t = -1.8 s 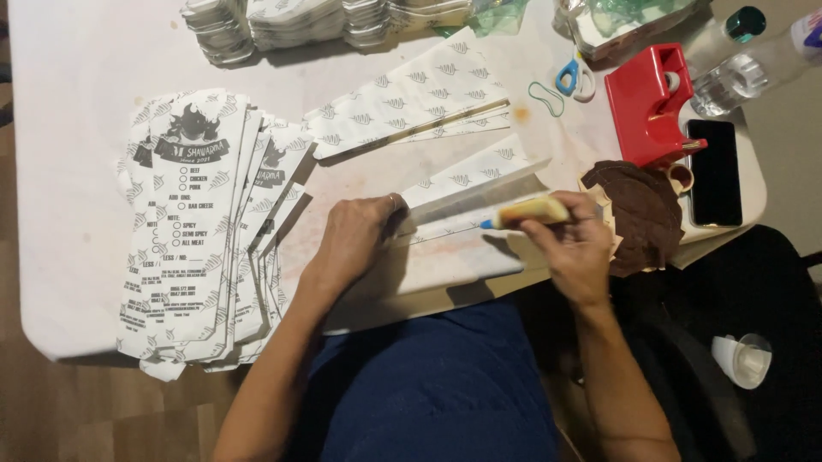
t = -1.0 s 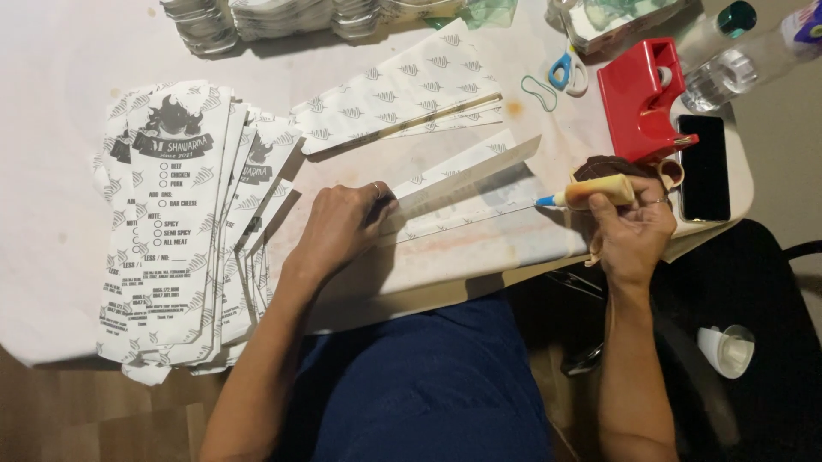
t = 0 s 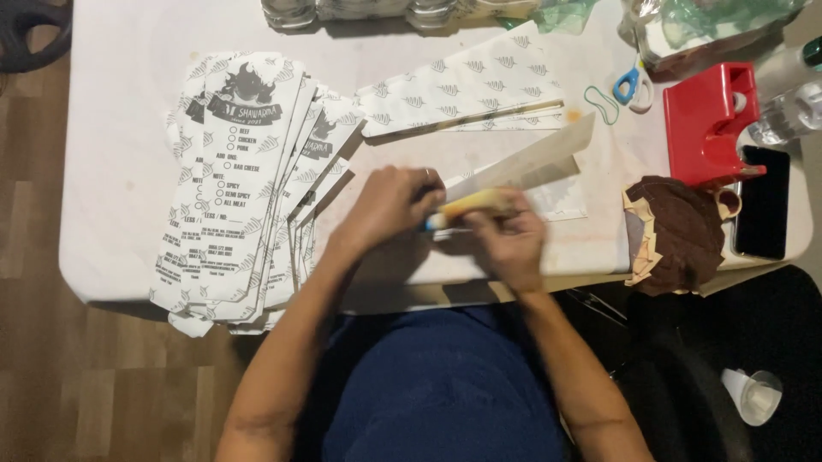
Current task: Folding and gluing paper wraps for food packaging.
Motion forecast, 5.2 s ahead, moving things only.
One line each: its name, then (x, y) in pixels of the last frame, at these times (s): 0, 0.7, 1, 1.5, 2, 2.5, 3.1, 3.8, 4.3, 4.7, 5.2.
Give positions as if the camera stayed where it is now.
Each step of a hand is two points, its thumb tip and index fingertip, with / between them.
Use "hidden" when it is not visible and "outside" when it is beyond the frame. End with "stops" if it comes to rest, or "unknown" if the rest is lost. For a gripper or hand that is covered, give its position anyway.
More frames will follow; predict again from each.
yellow glue bottle with blue nozzle: (471, 207) (707, 221) (707, 221) (707, 221) (707, 221) (707, 221) (707, 221) (707, 221) (707, 221) (707, 221) (698, 219)
white printed paper wrap: (498, 184) (496, 193) (492, 189) (490, 189) (497, 195) (491, 195) (494, 199) (501, 198) (343, 193) (216, 176) (216, 176)
white printed paper wrap: (465, 85) (465, 85) (465, 85) (465, 85) (465, 85) (465, 85) (465, 85) (465, 85) (466, 81) (477, 180) (489, 183)
left hand: (440, 200)/(439, 194) (453, 222)/(451, 230) (448, 223)/(448, 228) (463, 238)/(472, 220) (436, 258)/(438, 235) (476, 205)/(476, 171) (477, 236)/(459, 184) (486, 286)/(481, 211) (302, 217)/(286, 189) (231, 194)/(225, 181) (448, 221)/(440, 206)
right hand: (473, 215)/(486, 199) (564, 216)/(563, 215) (563, 212)/(559, 212) (545, 216)/(546, 205) (560, 226)/(558, 141) (563, 223)/(555, 137) (481, 273)/(472, 174) (544, 231)/(594, 166) (505, 120)/(492, 83) (515, 199)/(502, 175) (666, 222)/(705, 201)

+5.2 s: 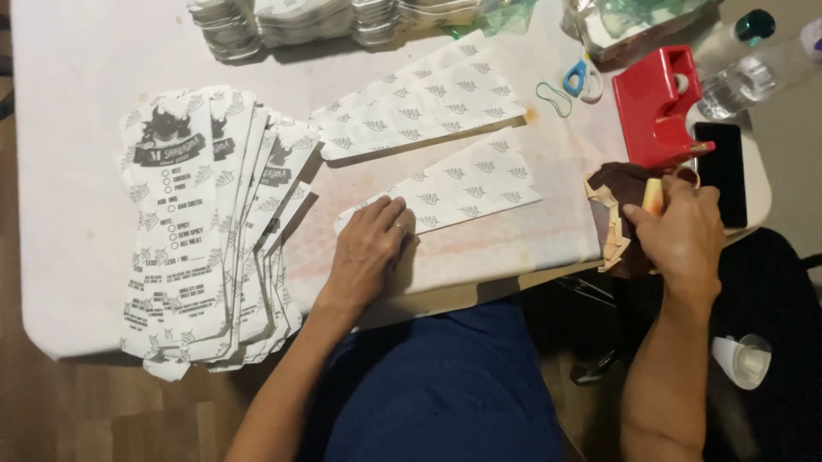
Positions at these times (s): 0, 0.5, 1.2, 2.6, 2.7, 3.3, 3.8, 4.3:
yellow glue bottle with blue nozzle: (654, 203) (654, 213) (522, 196) (391, 221) (451, 207) (657, 216) stops
left hand: (414, 234)/(405, 220) (397, 214)/(390, 202) (397, 205)/(394, 199) (391, 193)/(387, 193) (400, 204)/(395, 198) (423, 260)/(426, 228) (389, 278)/(377, 228) (442, 238)/(414, 184)
right hand: (627, 208)/(661, 183) (629, 213)/(678, 195) (512, 202)/(531, 182) (383, 233)/(394, 213) (439, 212)/(461, 190) (560, 197)/(583, 161) (519, 241)/(540, 180) (423, 239)/(420, 170)

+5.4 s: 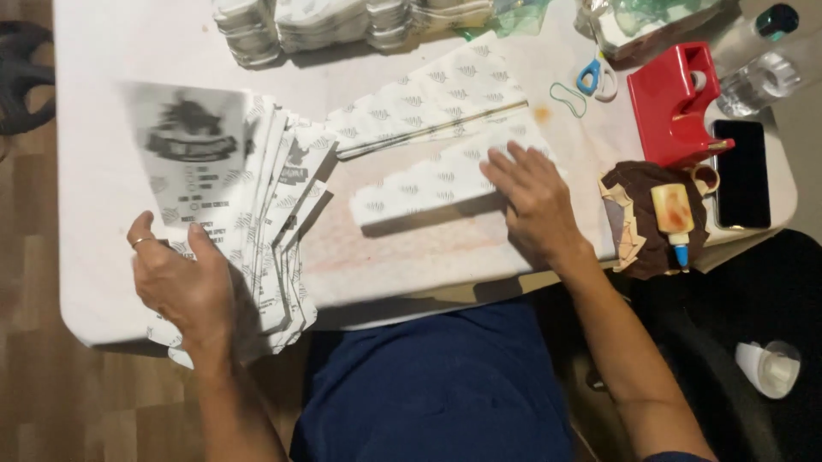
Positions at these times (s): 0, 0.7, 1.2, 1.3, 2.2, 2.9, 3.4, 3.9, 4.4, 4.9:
yellow glue bottle with blue nozzle: (673, 217) (676, 209) (549, 205) (521, 205) (564, 193) (490, 197) (550, 234) (550, 230) (645, 198) (653, 210)
white printed paper wrap: (197, 199) (215, 216) stops
white printed paper wrap: (462, 178) (468, 192) (469, 189) (468, 189) (467, 186) (468, 187) (463, 193) (461, 193) (467, 207) (277, 200)
left hand: (191, 229)/(145, 219) (427, 223)/(434, 215) (412, 209)/(420, 196) (413, 207)/(422, 191) (426, 193)/(420, 191) (434, 212)/(426, 204) (450, 270)/(449, 223) (420, 281)/(417, 230) (464, 291)/(463, 216) (251, 233)/(216, 209)
right hand: (509, 192)/(480, 162) (658, 213)/(691, 197) (545, 213)/(564, 193) (514, 212)/(532, 197) (544, 197)/(567, 180) (484, 194)/(499, 184) (558, 226)/(555, 216) (560, 210)/(551, 205) (632, 196)/(660, 165) (466, 120)/(461, 91)

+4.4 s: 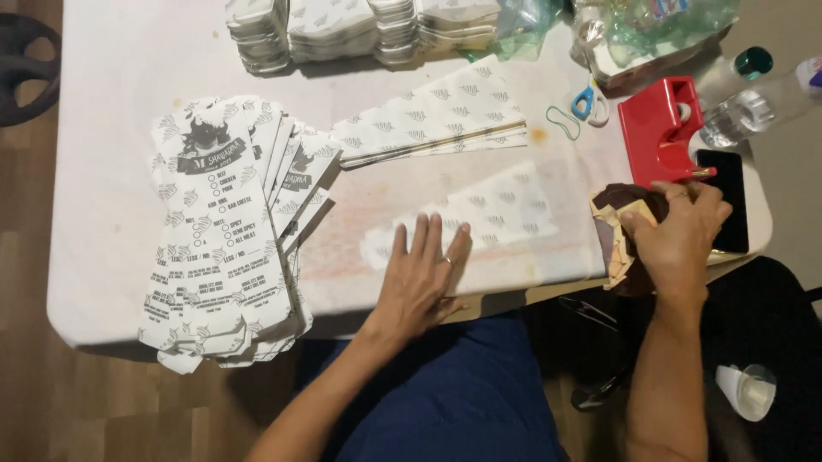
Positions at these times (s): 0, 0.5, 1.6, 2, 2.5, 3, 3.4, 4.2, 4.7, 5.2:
yellow glue bottle with blue nozzle: (640, 218) (647, 229) (657, 226) (575, 222) (538, 214) (590, 204) (619, 201) (425, 222) (492, 257) (653, 232)
white printed paper wrap: (469, 218) (283, 201) (219, 213) stops
white printed paper wrap: (437, 112) (432, 112) (477, 194) (476, 183) (479, 191) (478, 192) (478, 191) (483, 185) (484, 194) (479, 193)
left hand: (462, 301)/(465, 226) (256, 232)/(223, 206) (424, 225)/(426, 230) (420, 213)/(424, 213) (431, 212)/(423, 209) (429, 198)/(419, 195) (425, 197)/(416, 201) (420, 193)/(414, 195) (435, 268)/(448, 233) (432, 232)/(433, 225)
right hand: (627, 216)/(653, 188) (472, 134)/(468, 106) (639, 229)/(663, 212) (559, 228)/(583, 210) (525, 219)/(542, 202) (575, 204)/(594, 193) (606, 198)/(625, 192) (404, 229)/(414, 214) (476, 256)/(471, 219) (640, 223)/(684, 206)

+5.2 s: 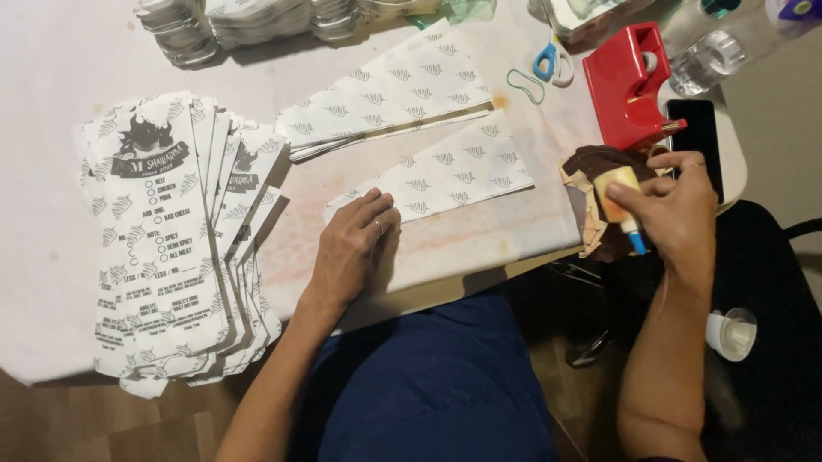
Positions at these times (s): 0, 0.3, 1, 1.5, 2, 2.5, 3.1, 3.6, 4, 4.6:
white printed paper wrap: (442, 175) (444, 176) (438, 183) (428, 183) (429, 184) (435, 186) (422, 188) (430, 182) (440, 179) (450, 251)
left hand: (395, 223)/(395, 215) (393, 223)/(397, 221) (393, 226)/(396, 222) (402, 243)/(395, 223) (412, 250)/(397, 223) (429, 185)/(426, 173) (326, 246)/(311, 208) (391, 219)/(376, 173) (399, 229)/(379, 173) (412, 284)/(429, 251)
right hand: (609, 189)/(652, 166) (568, 173)/(569, 163) (506, 194)/(500, 195) (490, 213)/(487, 199) (444, 203)/(434, 167) (459, 212)/(458, 139) (463, 224)/(461, 130) (463, 189)/(483, 122) (433, 276)/(450, 185) (471, 125)/(482, 81)

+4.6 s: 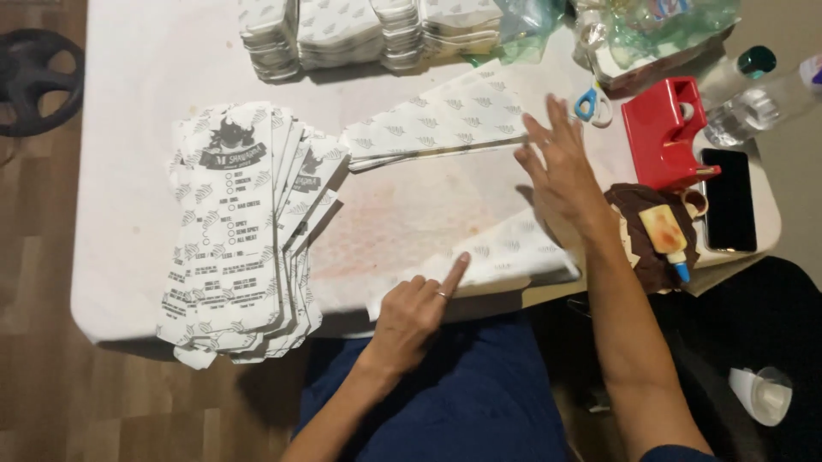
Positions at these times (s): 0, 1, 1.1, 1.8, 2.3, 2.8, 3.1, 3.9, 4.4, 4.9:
yellow glue bottle with blue nozzle: (665, 235) (657, 225) (659, 226) (581, 210) (522, 223) (490, 218) (562, 204) (542, 203) (417, 221) (654, 224)
white printed paper wrap: (485, 263) (224, 221) stops
white printed paper wrap: (441, 115) (469, 200) (470, 196) (471, 198) (471, 199) (474, 198) (473, 200) (472, 194) (475, 186) (469, 199)
left hand: (446, 290)/(466, 261) (401, 234)/(402, 219) (434, 246)/(429, 217) (419, 243)/(424, 223) (417, 235)/(425, 228) (412, 215)/(411, 207) (410, 216)/(411, 207) (414, 205)/(411, 199) (409, 202)/(407, 199) (423, 235)/(416, 237)
right hand: (512, 153)/(524, 116) (648, 230)/(671, 207) (645, 237)/(668, 209) (582, 215)/(604, 193) (534, 228)/(541, 197) (476, 227)/(496, 207) (547, 206)/(571, 193) (535, 203)/(554, 189) (405, 233)/(417, 215) (643, 222)/(662, 195)

